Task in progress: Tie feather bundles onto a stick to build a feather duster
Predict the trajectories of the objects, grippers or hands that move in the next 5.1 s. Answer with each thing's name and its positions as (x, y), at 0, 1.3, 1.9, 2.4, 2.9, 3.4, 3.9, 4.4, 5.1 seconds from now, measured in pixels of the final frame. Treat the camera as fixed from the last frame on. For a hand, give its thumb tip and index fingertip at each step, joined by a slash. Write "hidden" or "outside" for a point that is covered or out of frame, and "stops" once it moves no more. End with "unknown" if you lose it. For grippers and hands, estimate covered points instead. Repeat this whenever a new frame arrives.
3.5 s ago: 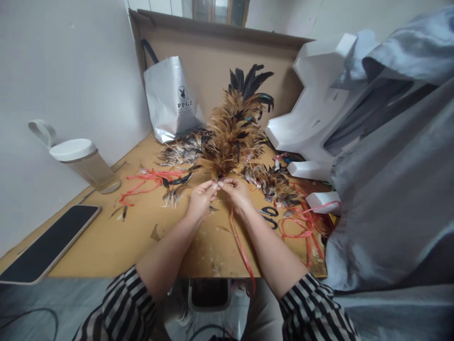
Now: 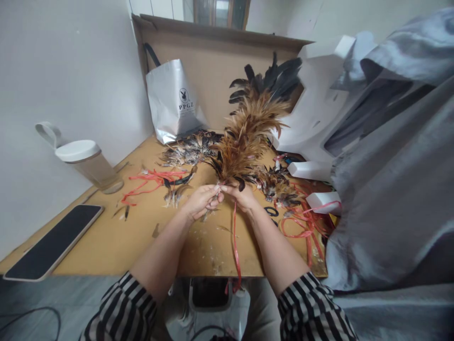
brown and black feather duster: (248, 128) (235, 129) (236, 125) (222, 125) (214, 132) (212, 135) (209, 135) (217, 133) (223, 131)
red binding string: (235, 242) (231, 247) (233, 242) (234, 241) (229, 243) (229, 243) (229, 243) (221, 241) (229, 241)
small brown feather bundle: hidden hidden hidden (248, 173) (248, 173) (246, 173) (240, 168) (216, 173) hidden
left hand: (221, 188)/(222, 194) (212, 186)/(216, 184) (217, 183)/(221, 186) (216, 183)/(215, 184) (213, 183)/(213, 184) (213, 183)/(213, 183) (212, 182)/(212, 183) (215, 184)/(213, 187) (217, 185)/(219, 186)
right hand: (222, 188)/(219, 188) (214, 186)/(215, 191) (218, 183)/(219, 186) (218, 182)/(220, 192) (249, 181)/(249, 180) (247, 182)/(248, 180) (241, 175)/(243, 179) (216, 185)/(219, 186) (219, 183)/(225, 186)

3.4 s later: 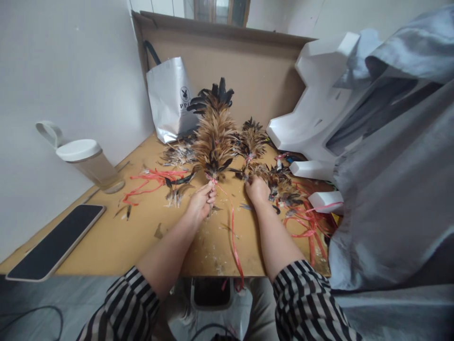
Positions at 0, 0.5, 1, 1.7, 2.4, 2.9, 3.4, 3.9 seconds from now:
brown and black feather duster: (214, 134) (211, 134) (220, 132) (226, 130) (232, 132) (234, 127) (231, 129) (251, 126)
small brown feather bundle: (248, 172) (243, 168) (219, 172) hidden hidden hidden hidden hidden
left hand: (215, 182)/(215, 183) (214, 181)/(214, 182) (217, 183)/(215, 187) (220, 184)/(221, 186) (221, 185)/(223, 187) (222, 184)/(223, 184) (218, 183)/(221, 181) (219, 188)/(220, 177)
right hand: (249, 182)/(250, 179) (243, 175)/(245, 178) (219, 184)/(221, 185) (222, 182)/(227, 186) (220, 183)/(225, 185) (220, 182)/(221, 185) (218, 185)/(218, 188) (219, 182)/(222, 190)

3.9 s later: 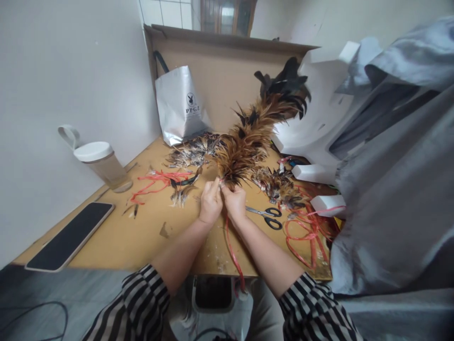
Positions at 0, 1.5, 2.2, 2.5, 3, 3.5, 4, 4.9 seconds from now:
brown and black feather duster: (254, 131) (244, 128) (252, 120) (247, 118) (229, 130) (218, 134) (216, 133) (224, 135)
small brown feather bundle: hidden (290, 198) (290, 198) (290, 198) (290, 198) (283, 195) (296, 181) (220, 166)
left hand: (222, 189)/(224, 179) (222, 185)/(224, 184) (225, 186)/(226, 184) (223, 185)/(224, 185) (220, 184)/(219, 184) (216, 184)/(216, 183) (215, 183)/(215, 183) (221, 185)/(217, 187)
right hand: (222, 184)/(225, 192) (223, 183)/(224, 188) (225, 183)/(229, 187) (224, 183)/(226, 189) (226, 190)/(228, 198) (280, 203)/(288, 202) (298, 193)/(301, 189) (219, 187)/(219, 188)

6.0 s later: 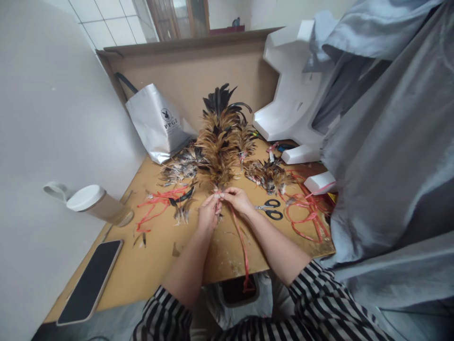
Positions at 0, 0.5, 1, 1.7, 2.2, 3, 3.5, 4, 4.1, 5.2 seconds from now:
brown and black feather duster: (220, 140) (227, 140) (233, 141) (234, 141) (227, 142) (255, 137) (234, 130) (247, 144) (243, 137) (218, 139)
red binding string: (243, 246) (245, 243) (246, 244) (240, 249) (233, 248) (231, 247) (240, 248) (239, 246) (238, 245) (256, 238)
left hand: (220, 195)/(221, 195) (219, 196)/(221, 199) (220, 196)/(224, 199) (223, 197)/(224, 199) (217, 196)/(220, 196) (224, 200)/(226, 187) (221, 196)/(226, 199) (220, 196)/(223, 197) (221, 196)/(224, 199) (217, 195)/(217, 195)

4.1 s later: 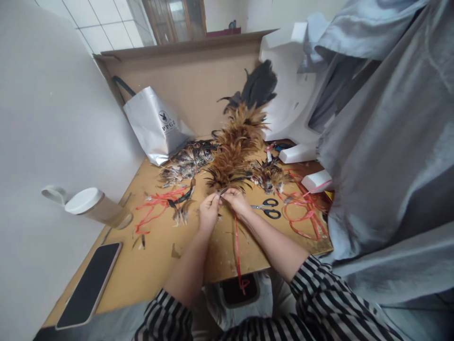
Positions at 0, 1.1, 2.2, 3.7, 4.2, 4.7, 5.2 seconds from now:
brown and black feather duster: (240, 137) (216, 140) (214, 144) (218, 139) (245, 147) (277, 155) (279, 161)
red binding string: (237, 244) (255, 237) (256, 236) (237, 252) (245, 245) (267, 227) (243, 202)
small brown feather bundle: (272, 179) (271, 179) (211, 187) (214, 181) hidden hidden hidden
left hand: (219, 196)/(222, 199) (216, 196)/(216, 195) (216, 195)/(216, 197) (216, 195)/(217, 199) (216, 201)/(222, 200) (225, 203)/(227, 195) (229, 206)/(232, 200)
right hand: (220, 193)/(224, 198) (266, 188)/(271, 188) (221, 194)/(221, 190) (218, 195)/(219, 201) (217, 195)/(215, 200) (224, 188)/(224, 186) (197, 168)/(203, 168)

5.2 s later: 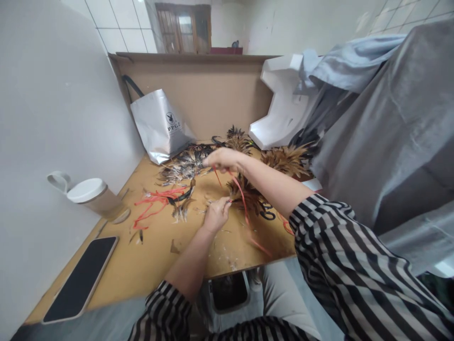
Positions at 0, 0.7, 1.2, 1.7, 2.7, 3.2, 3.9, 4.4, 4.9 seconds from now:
brown and black feather duster: (277, 166) (247, 144) (241, 149) (232, 143) (231, 140) (241, 137) (238, 137) (238, 138) (242, 135)
left hand: (229, 204)/(232, 199) (227, 197)/(224, 197) (222, 194)/(219, 193) (212, 194)/(213, 190) (224, 198)/(226, 197) (220, 196)/(220, 191) (220, 194)/(223, 194) (221, 193)/(223, 194) (221, 195)/(219, 192)
right hand: (205, 166)/(210, 167) (239, 200)/(235, 198) (225, 195)/(224, 199) (216, 193)/(215, 198) (224, 193)/(227, 198) (220, 192)/(223, 195) stops

